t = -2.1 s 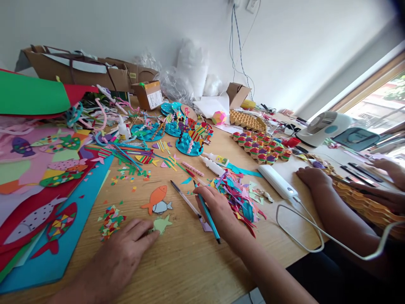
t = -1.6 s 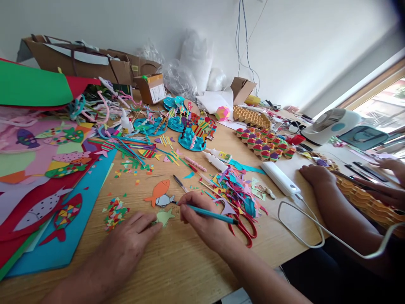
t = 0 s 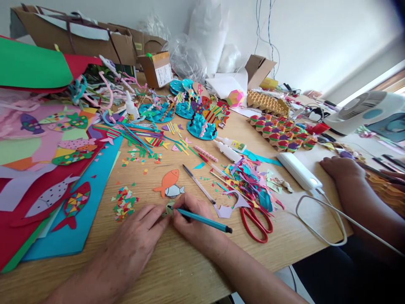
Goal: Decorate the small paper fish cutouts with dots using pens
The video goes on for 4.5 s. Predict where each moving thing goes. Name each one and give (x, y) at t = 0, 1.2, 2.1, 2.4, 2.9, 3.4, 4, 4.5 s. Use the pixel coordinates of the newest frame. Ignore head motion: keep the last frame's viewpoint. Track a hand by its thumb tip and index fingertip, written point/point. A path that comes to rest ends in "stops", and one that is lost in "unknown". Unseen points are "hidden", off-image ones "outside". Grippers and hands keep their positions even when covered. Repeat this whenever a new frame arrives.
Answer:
blue marker pen: (201, 219) (200, 220) (199, 220) (199, 220) (199, 220) (200, 221) (230, 211) (212, 180)
right hand: (178, 213)/(174, 213) (178, 213)/(174, 214) (178, 213)/(175, 214) (178, 213)/(173, 213) (178, 213)/(173, 213) (178, 214)/(175, 215) (221, 191)/(206, 191) (215, 187)/(211, 193)

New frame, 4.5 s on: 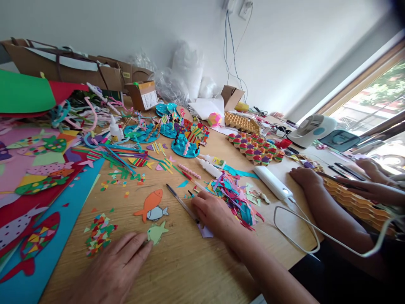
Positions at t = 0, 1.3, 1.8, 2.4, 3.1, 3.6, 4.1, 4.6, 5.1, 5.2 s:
red pen with translucent barrel: (196, 182) (203, 233) (190, 228) (187, 238) stops
left hand: (124, 260)/(154, 247) (128, 258)/(157, 245) (133, 254)/(156, 245) stops
right hand: (198, 205)/(194, 212) (203, 226)/(189, 221) (175, 226)/(176, 226) (170, 237)/(167, 239) (170, 238)/(167, 241) stops

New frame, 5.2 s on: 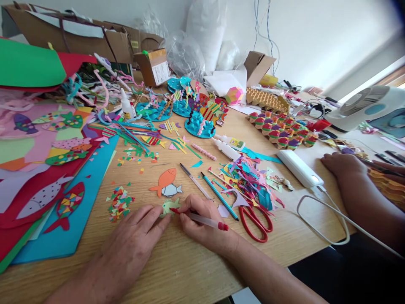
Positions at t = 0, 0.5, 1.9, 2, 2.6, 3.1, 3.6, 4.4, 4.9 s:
red pen with translucent barrel: (200, 218) (200, 218) (200, 218) (200, 218) (199, 218) (199, 219) (199, 219) (222, 170) (218, 174)
left hand: (150, 226)/(171, 217) (149, 228)/(171, 217) (150, 226)/(171, 217) (150, 226)/(171, 217) (150, 227)/(171, 217) (150, 228)/(171, 216) (150, 226)/(171, 217) (142, 229)/(171, 219) (143, 229)/(172, 218)
right hand: (184, 214)/(184, 218) (184, 214)/(183, 218) (184, 215)/(183, 218) (184, 215)/(183, 218) (184, 215)/(183, 219) (184, 215)/(182, 219) (184, 215)/(182, 219) (224, 170)/(211, 171) (213, 170)/(210, 172)

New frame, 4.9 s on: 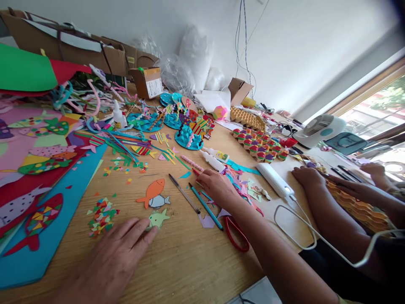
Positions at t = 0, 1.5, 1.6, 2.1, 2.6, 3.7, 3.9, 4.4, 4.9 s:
blue marker pen: (206, 206) (193, 259) (192, 259) (190, 255) stops
right hand: (200, 180)/(198, 183) (168, 238)/(163, 239) (167, 238)/(163, 238) (166, 236)/(161, 239) stops

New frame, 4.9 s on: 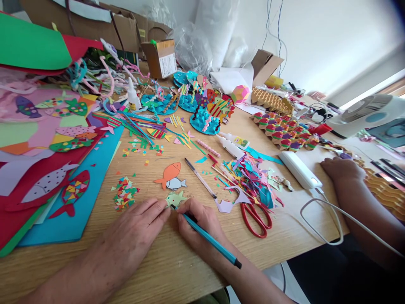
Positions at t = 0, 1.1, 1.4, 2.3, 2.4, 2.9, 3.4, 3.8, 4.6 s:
blue marker pen: (207, 237) (207, 237) (207, 236) (216, 233) (224, 231) (218, 221) (217, 223) stops
left hand: (149, 219)/(171, 212) (151, 219)/(170, 211) (150, 219)/(170, 211) (150, 219)/(170, 212) (150, 218)/(170, 212) (154, 220)/(175, 211) (158, 222)/(176, 210) stops
right hand: (183, 216)/(180, 220) (183, 215)/(180, 219) (183, 215)/(180, 219) (189, 213)/(186, 214) (193, 211)/(190, 212) (188, 212)/(185, 212) stops

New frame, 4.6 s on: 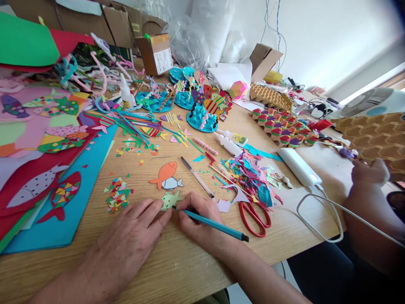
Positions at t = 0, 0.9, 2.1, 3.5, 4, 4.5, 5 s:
blue marker pen: (211, 224) (211, 223) (211, 222) (211, 222) (211, 222) (237, 226) hidden
right hand: (183, 212)/(179, 214) (184, 212)/(180, 214) (184, 212)/(180, 214) (184, 211)/(180, 213) (184, 212)/(179, 213) (202, 202)/(198, 204) (228, 188)/(216, 189)

